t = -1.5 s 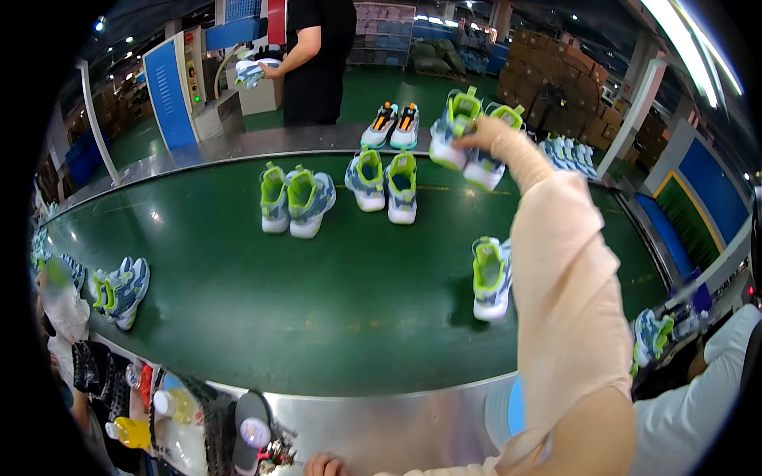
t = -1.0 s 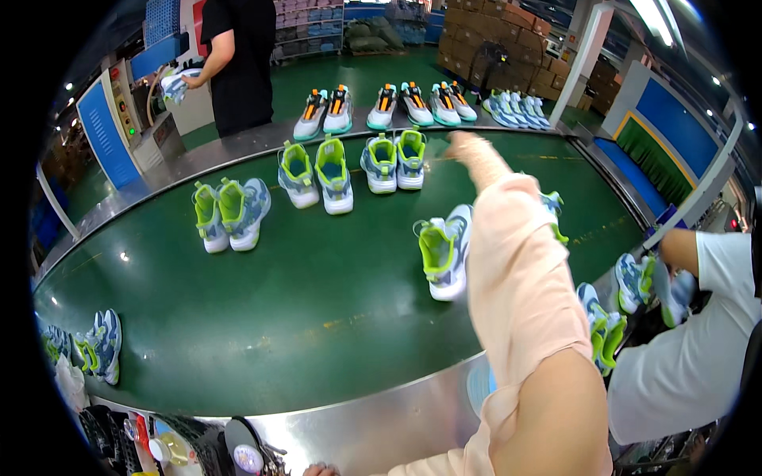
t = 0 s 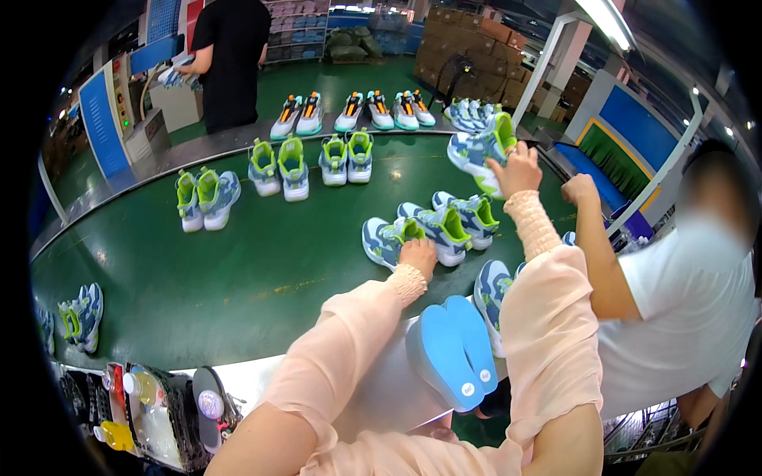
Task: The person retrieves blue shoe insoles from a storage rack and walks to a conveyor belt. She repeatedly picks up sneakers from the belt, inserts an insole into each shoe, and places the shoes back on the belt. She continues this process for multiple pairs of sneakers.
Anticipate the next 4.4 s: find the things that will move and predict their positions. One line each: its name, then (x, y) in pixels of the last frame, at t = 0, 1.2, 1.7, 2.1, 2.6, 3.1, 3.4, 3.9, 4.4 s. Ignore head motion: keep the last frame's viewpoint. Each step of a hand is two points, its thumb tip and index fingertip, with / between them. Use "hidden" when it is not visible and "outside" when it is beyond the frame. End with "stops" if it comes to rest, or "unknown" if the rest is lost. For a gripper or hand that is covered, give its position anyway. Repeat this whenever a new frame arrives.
blue and lime sneaker: (388, 242) (357, 279) (348, 286) (342, 279) (355, 289) (345, 277) (346, 285) (361, 282) (355, 288)
blue and lime sneaker: (481, 152) (388, 274) (388, 274) (388, 274) (388, 274) (388, 274) (388, 274) (386, 263) (382, 266)
blue insole: (449, 355) (469, 339) (350, 275) hidden hidden hidden hidden hidden hidden
blue insole: (473, 343) (473, 343) (473, 343) (473, 343) (473, 343) (503, 318) (496, 305) hidden hidden
left hand: (433, 263)/(430, 249) (337, 244)/(329, 255) (339, 261)/(333, 260) (335, 263)/(332, 260) (348, 265)/(345, 261) (347, 285)/(342, 283) (354, 287)/(348, 285) (341, 252)/(341, 242) (337, 245)/(336, 243)
right hand: (490, 165)/(507, 153) (471, 365)/(478, 331) (371, 290)/(379, 272) (339, 283)/(344, 277) (436, 298)/(433, 294) (495, 332)/(510, 303) (490, 291)/(482, 293) (377, 270)/(377, 261) (373, 267)/(377, 261)

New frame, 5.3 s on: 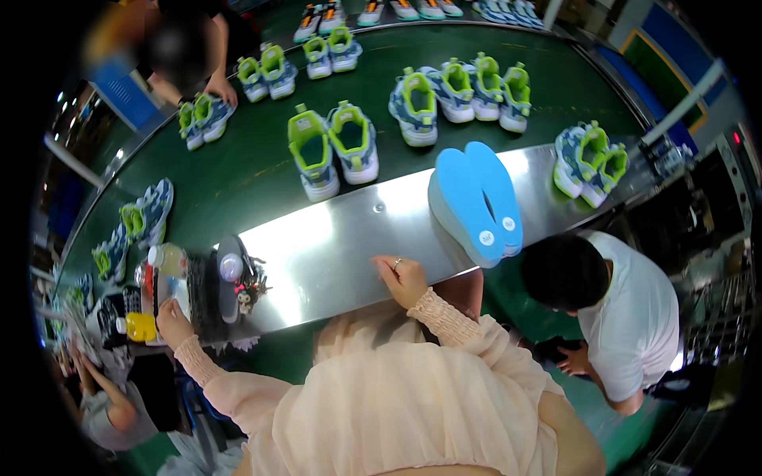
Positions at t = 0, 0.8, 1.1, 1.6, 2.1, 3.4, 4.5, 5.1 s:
blue and lime sneaker: (313, 155) (313, 155) (313, 155) (313, 155) (304, 145) (388, 40) (367, 49) (367, 49)
blue and lime sneaker: (354, 143) (347, 149) (352, 152) (349, 149) (344, 150) (408, 45) (393, 48) (393, 48)
blue and lime sneaker: (414, 107) (414, 107) (414, 107) (414, 107) (414, 107) (414, 107) (385, 142) (374, 133)
blue insole: (468, 206) (468, 206) (468, 206) (468, 206) (468, 206) (462, 206) (444, 140) hidden
left hand: (170, 291)/(167, 287) (344, 145)/(339, 148) (352, 139)/(344, 139) (335, 115)/(344, 123) (332, 128)/(322, 139) (411, 44)/(408, 33) (385, 130)/(366, 119) (364, 136)/(365, 128)
right hand: (385, 263)/(379, 260) (400, 251)/(390, 254) (399, 251)/(389, 255) (397, 254)/(391, 257) (406, 255)/(403, 251) (471, 238)/(475, 218) (469, 163)/(475, 152) (364, 151)/(373, 146)

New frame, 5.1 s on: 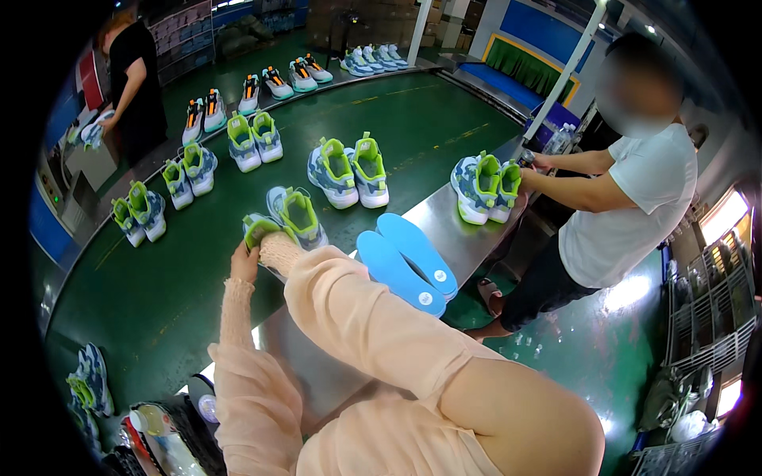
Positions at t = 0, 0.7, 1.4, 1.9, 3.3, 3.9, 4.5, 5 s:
blue and lime sneaker: (264, 242) (270, 250) (269, 251) (272, 248) (231, 274) stops
blue and lime sneaker: (299, 217) (299, 217) (299, 217) (299, 217) (299, 217) (279, 241) (263, 245) (274, 257)
blue insole: (418, 252) (418, 252) (418, 252) (418, 252) (418, 233) (306, 234) hidden hidden
left hand: (256, 246)/(254, 237) (278, 250)/(277, 248) (262, 255)/(261, 253) (251, 226)/(246, 219) (193, 447)/(195, 454) (264, 231)/(247, 212) (243, 239)/(237, 242) (256, 231)/(254, 228)
right hand: (261, 261)/(267, 252) outside (590, 448)/(576, 460) outside (431, 231)/(436, 211) (299, 232)/(309, 235) (254, 269)/(255, 264) (314, 269)/(313, 262)

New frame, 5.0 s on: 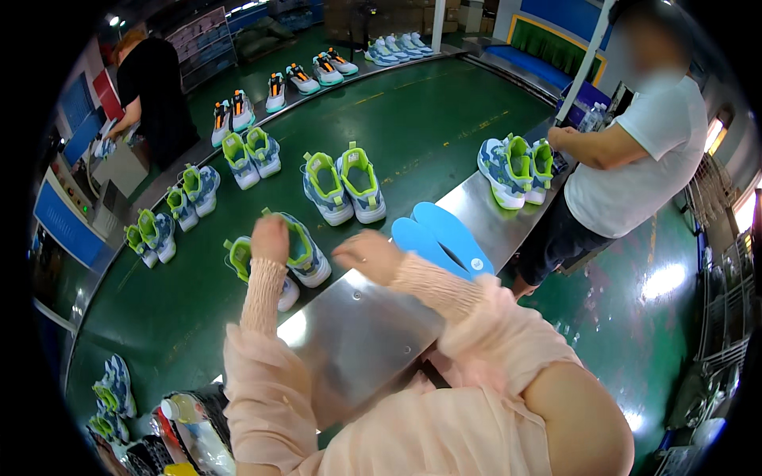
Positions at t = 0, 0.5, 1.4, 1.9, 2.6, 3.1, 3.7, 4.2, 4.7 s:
blue and lime sneaker: (252, 269) (252, 269) (252, 269) (252, 269) (244, 238) (303, 89) (324, 116) stops
blue and lime sneaker: (301, 250) (305, 253) (310, 246) (291, 259) (305, 196) (334, 75) (350, 108) stops
blue and lime sneaker: (326, 188) (326, 188) (326, 188) (326, 188) (326, 188) (326, 188) (310, 186) (331, 216) (331, 223)
blue insole: (423, 246) (423, 246) (423, 246) (423, 246) (423, 246) (423, 246) (423, 246) (447, 230) hidden
left hand: (282, 225)/(281, 221) (304, 265)/(302, 266) (282, 218)/(276, 215) (260, 242)/(256, 240) (218, 443)/(225, 455) (286, 307)/(281, 301) (361, 212)/(349, 198) (323, 202)/(312, 205) (316, 217)/(312, 216)
right hand: (341, 262)/(340, 254) (415, 263)/(412, 238) (424, 256)/(421, 231) (344, 278)/(325, 247) (240, 208)/(274, 203) (310, 99)/(317, 88) (429, 184)/(420, 164) (468, 251)/(465, 220) (337, 227)/(337, 225)

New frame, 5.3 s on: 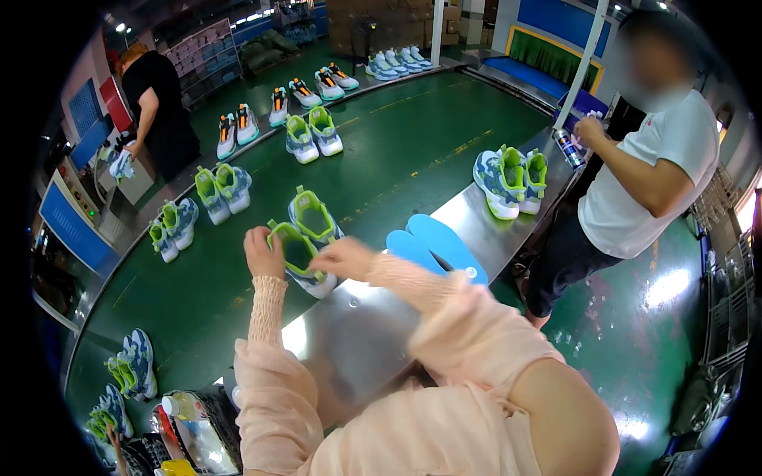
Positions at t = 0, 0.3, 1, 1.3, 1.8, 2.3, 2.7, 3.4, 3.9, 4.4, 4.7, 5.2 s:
blue and lime sneaker: (299, 257) (298, 256) (294, 256) (296, 260) (288, 255) (275, 268) stops
blue and lime sneaker: (316, 218) (316, 218) (316, 218) (294, 211) (303, 221) (309, 232) (309, 232) (309, 232) (292, 242) (303, 257) stops
blue insole: (449, 248) (440, 243) (382, 220) hidden hidden hidden hidden hidden hidden hidden hidden hidden
left hand: (276, 236)/(270, 231) (305, 257)/(303, 257) (306, 246)/(301, 242) (276, 244)/(271, 229) (273, 241)/(269, 237) (252, 241)/(247, 237) (170, 365)/(172, 360) (210, 435)/(212, 441) (273, 229)/(270, 232) (272, 266)/(267, 270) (293, 274)/(286, 275) (280, 234)/(290, 239)
right hand: (318, 267)/(315, 264) (446, 253)/(454, 222) (385, 220)/(391, 229) (303, 216)/(305, 216) (298, 241)/(301, 240) (390, 326)/(383, 327) (403, 352)/(396, 352) (446, 242)/(454, 220) (433, 248)/(441, 225) (439, 249)/(447, 228) (444, 248)/(453, 225) (446, 244)/(452, 221)

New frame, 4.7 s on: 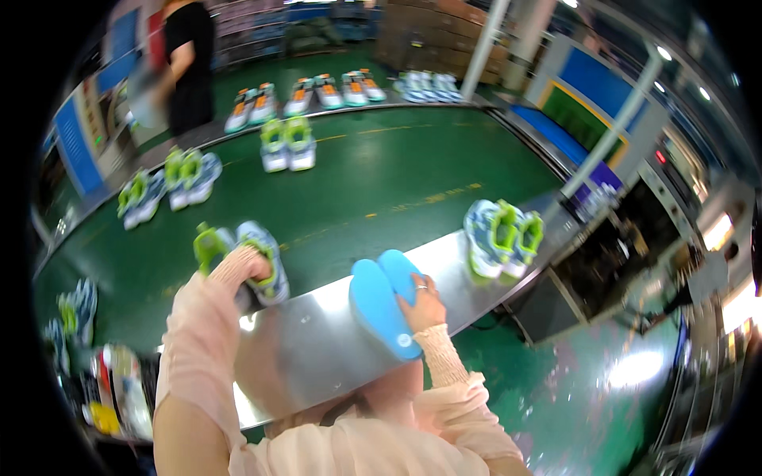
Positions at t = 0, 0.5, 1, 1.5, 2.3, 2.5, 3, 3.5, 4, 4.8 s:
blue and lime sneaker: (215, 252) (215, 252) (215, 252) (215, 275) (297, 170) (357, 105) (335, 100) hidden hidden hidden
blue and lime sneaker: (263, 262) (258, 260) (256, 261) (247, 269) (347, 162) (386, 98) (361, 100) hidden hidden hidden
left hand: (243, 277)/(237, 275) (240, 233)/(250, 241) (263, 254)/(262, 259) (138, 403)/(141, 415) (136, 363)/(136, 361) (154, 347)/(154, 340) (171, 316)/(170, 307) (599, 375)/(595, 383) (593, 436)/(588, 437) unknown
right hand: (401, 299)/(418, 276) (406, 294)/(420, 271) (416, 289)/(419, 259) (238, 302)/(227, 268) (293, 123)/(305, 126) (343, 96)/(362, 90) (373, 184)/(370, 181) unknown

